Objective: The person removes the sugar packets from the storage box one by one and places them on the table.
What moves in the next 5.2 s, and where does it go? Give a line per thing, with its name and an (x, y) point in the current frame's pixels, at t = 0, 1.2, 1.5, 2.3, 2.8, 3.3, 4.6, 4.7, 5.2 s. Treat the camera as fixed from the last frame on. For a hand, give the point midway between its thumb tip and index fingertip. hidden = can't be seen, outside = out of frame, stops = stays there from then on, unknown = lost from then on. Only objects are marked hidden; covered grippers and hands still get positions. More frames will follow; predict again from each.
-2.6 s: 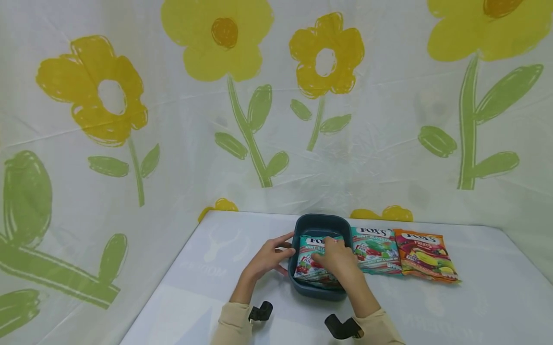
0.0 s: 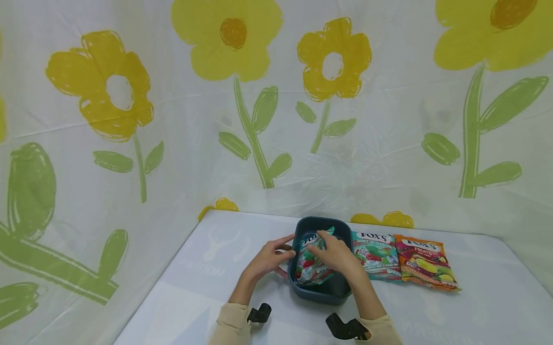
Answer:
teal Fox's mint candy bag: (314, 260) (312, 256) (312, 256) (315, 256) (314, 256) (317, 253) (330, 263) (331, 263) (343, 265)
right hand: (312, 241) (315, 243) (315, 245) (320, 248) (320, 247) (327, 244) (342, 252) (343, 252) (356, 254)

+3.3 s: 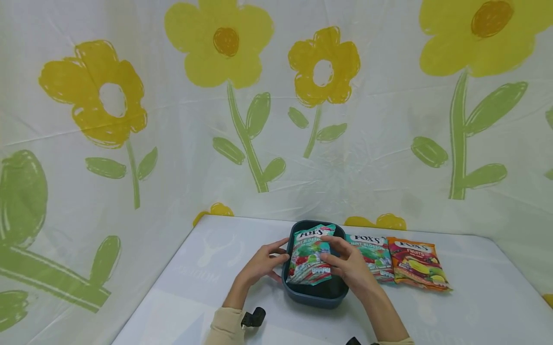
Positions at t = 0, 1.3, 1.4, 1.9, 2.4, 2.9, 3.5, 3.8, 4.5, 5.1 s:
teal Fox's mint candy bag: (311, 256) (323, 266) (324, 266) (337, 267) (353, 272) (368, 278) (379, 284) (381, 291) (374, 298) (370, 300)
right hand: (320, 246) (335, 254) (336, 254) (349, 256) (367, 260) (384, 266) (396, 271) (397, 278) (388, 285) (385, 288)

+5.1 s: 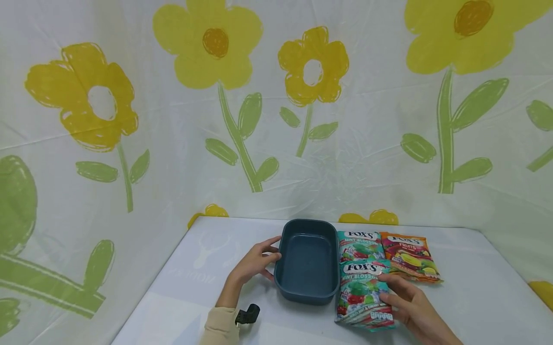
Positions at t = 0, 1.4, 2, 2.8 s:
right hand: (378, 283) (382, 286) (383, 291) (387, 294)

